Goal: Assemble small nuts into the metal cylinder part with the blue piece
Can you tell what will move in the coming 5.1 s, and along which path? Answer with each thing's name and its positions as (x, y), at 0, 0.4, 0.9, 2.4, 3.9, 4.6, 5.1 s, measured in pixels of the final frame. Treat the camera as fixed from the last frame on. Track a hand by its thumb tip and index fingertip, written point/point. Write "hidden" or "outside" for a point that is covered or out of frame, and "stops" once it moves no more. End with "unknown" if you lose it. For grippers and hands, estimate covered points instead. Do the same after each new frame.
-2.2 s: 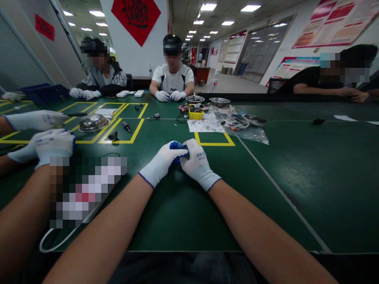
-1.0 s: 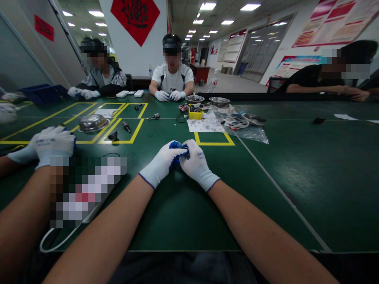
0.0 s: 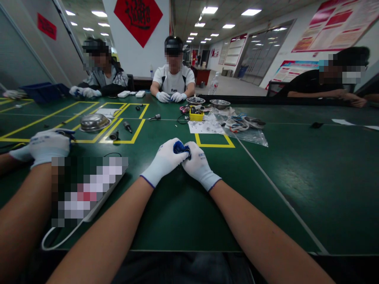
left hand: (186, 155)/(182, 153) (185, 155)/(183, 153) (189, 153)/(190, 141) (188, 155)/(187, 154) (185, 153)/(184, 155) stops
right hand: (183, 156)/(182, 152) (183, 156)/(183, 153) (186, 147)/(188, 145) (182, 154)/(181, 150) stops

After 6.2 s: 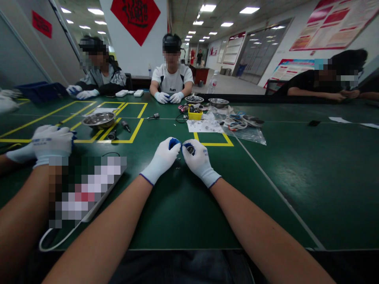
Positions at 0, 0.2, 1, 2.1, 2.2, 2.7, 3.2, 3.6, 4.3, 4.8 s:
left hand: (179, 145)/(179, 148) (179, 145)/(180, 148) (180, 147)/(185, 142) (190, 153)/(191, 154) (189, 154)/(191, 155) (190, 156)/(192, 160) (188, 155)/(187, 155) (188, 153)/(187, 154) (186, 152)/(185, 149) (192, 156)/(194, 143)
right hand: (182, 147)/(181, 148) (183, 146)/(182, 147) (186, 144)/(185, 145) (183, 152)/(184, 148) (182, 153)/(183, 149) (182, 153)/(184, 148) (180, 156)/(181, 148) (180, 155)/(179, 146) (181, 153)/(180, 140) (185, 148)/(193, 126)

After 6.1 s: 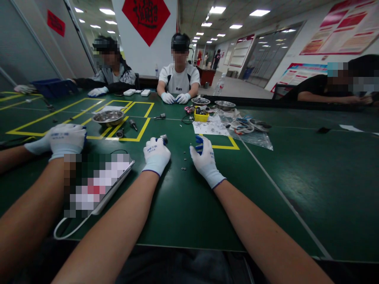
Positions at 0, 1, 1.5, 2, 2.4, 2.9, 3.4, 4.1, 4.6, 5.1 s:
dark metal cylinder part: (164, 140) (158, 125) (140, 120) (140, 120) (140, 120) (140, 120) (140, 120) hidden hidden hidden
dark metal cylinder part: (121, 133) (121, 133) (145, 135) (174, 137) (200, 139) (195, 147) (194, 149) (194, 150) (191, 153) (188, 153)
left hand: (163, 146)/(162, 144) (169, 133)/(157, 128) (141, 131)/(128, 128) (147, 121)/(138, 111) (198, 143)/(198, 139) (182, 156)/(184, 154) (181, 147)/(182, 143) (187, 153)/(188, 149) (189, 153)/(188, 155) (185, 153)/(183, 150)
right hand: (191, 146)/(195, 137) (188, 146)/(192, 138) (188, 147)/(189, 142) (188, 147)/(190, 141) (189, 149)/(194, 137) (189, 150)/(189, 146) (187, 151)/(188, 147) (187, 154)/(187, 152) (182, 156)/(184, 154) (184, 157)/(182, 153)

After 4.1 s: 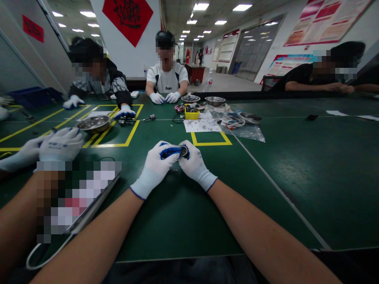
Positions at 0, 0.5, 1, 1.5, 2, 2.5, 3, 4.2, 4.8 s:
left hand: (178, 154)/(179, 150) (180, 154)/(179, 156) (177, 154)/(174, 151) (176, 161)/(178, 153) (174, 162)/(175, 161) (170, 157)/(172, 156) (169, 159)/(170, 159) (168, 155)/(169, 157) (176, 154)/(178, 150)

